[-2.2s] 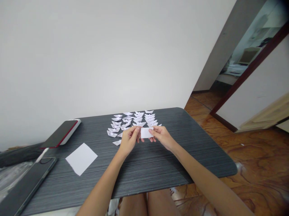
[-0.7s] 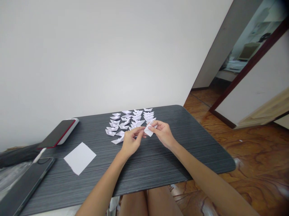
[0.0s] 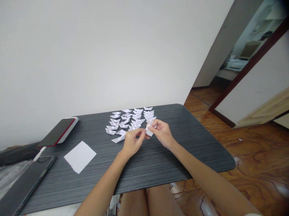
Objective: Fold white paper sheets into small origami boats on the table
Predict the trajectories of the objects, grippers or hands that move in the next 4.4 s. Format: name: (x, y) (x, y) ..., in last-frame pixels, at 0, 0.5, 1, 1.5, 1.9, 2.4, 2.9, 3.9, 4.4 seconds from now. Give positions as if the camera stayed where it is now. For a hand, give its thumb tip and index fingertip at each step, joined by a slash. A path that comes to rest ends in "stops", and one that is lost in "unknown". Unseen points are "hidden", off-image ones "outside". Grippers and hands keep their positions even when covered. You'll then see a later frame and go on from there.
folded white origami paper: (150, 129) (150, 131) (150, 130) (149, 131) (149, 129) (150, 132) (152, 133) (152, 134) (151, 135)
left hand: (146, 132)/(149, 135) (147, 131)/(146, 136) (146, 131)/(146, 135) (144, 134)/(149, 130) (146, 130)/(149, 133) (142, 128)/(147, 136) (147, 132)/(148, 138) (149, 134)/(148, 142) (151, 135)/(148, 143)
right hand: (149, 128)/(153, 128) (148, 130)/(148, 116) (150, 130)/(146, 119) (148, 129)/(147, 129) (148, 129)/(145, 127) (150, 129)/(147, 129) (151, 131)/(150, 132) (149, 128)/(145, 128) (147, 131)/(144, 129)

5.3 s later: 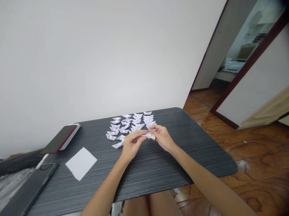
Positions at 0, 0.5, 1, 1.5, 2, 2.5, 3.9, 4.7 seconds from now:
folded white origami paper: (149, 136) (148, 136) (146, 134) (147, 137) (147, 157) (149, 160) (145, 151) (146, 155)
left hand: (146, 137)/(148, 133) (145, 137)/(146, 134) (142, 134)/(142, 133) (143, 134)/(143, 135) (145, 149)/(145, 150) (147, 167)/(149, 160) (142, 154)/(145, 154) (147, 155)/(145, 146)
right hand: (149, 129)/(149, 131) (148, 130)/(149, 132) (147, 130)/(148, 133) (145, 134)/(146, 137) (145, 153)/(146, 152) (150, 165)/(146, 161) (148, 152)/(151, 154) (148, 154)/(148, 149)

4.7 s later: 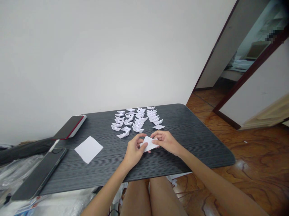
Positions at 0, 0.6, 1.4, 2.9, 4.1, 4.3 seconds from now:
folded white origami paper: (149, 143) (148, 150) (148, 146) (147, 133) (145, 120) (145, 119)
left hand: (150, 143)/(148, 136) (144, 152)/(146, 155) (146, 150)/(150, 153) (142, 133)/(141, 129) (141, 120)/(141, 117) (141, 120)/(142, 119)
right hand: (151, 143)/(151, 139) (154, 151)/(154, 153) (154, 151)/(150, 153) (150, 131)/(148, 128) (152, 121)/(145, 120) (152, 122)/(145, 120)

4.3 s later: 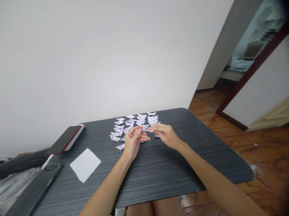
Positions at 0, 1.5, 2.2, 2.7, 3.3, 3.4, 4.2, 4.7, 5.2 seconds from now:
folded white origami paper: (146, 129) (148, 133) (149, 133) (151, 134) (151, 134) (151, 134) (152, 134) (148, 129) (148, 127)
left hand: (142, 130)/(143, 128) (143, 131)/(143, 130) (145, 132)/(144, 130) (150, 137)/(150, 132) (146, 133)/(148, 130) (146, 134)/(149, 130) (147, 136)/(148, 134) (143, 132)/(145, 129) (144, 133)/(143, 131)
right hand: (154, 131)/(147, 130) (155, 131)/(152, 131) (156, 131)/(151, 130) (156, 131)/(153, 131) (157, 132)/(152, 131) (157, 132)/(152, 131) (158, 129)/(155, 129) (154, 128)/(152, 128) (155, 129)/(156, 128)

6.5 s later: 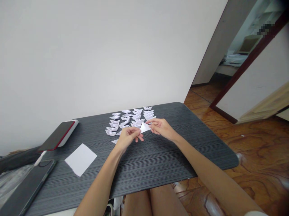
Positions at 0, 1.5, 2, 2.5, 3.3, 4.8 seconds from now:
folded white origami paper: (144, 127) (145, 129) (147, 131) (149, 131) (145, 126) (143, 131)
left hand: (143, 131)/(143, 134) (146, 131)/(146, 126) (148, 135)/(147, 127) (147, 136)/(148, 128) (143, 129)/(143, 129) (144, 130)/(140, 137)
right hand: (149, 127)/(145, 124) (146, 130)/(140, 127) (148, 128)/(143, 129) (146, 131)/(142, 129) (149, 132)/(143, 117) (143, 132)/(146, 136)

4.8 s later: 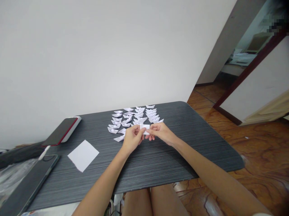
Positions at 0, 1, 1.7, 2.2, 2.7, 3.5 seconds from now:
left hand: (147, 128)/(143, 135) (148, 133)/(150, 127) (143, 128)/(143, 125) (145, 128)/(144, 126) stops
right hand: (146, 130)/(149, 134) (150, 122)/(150, 132) (150, 127)/(150, 126) (150, 125)/(153, 125) (150, 125)/(154, 127) (152, 124)/(156, 125)

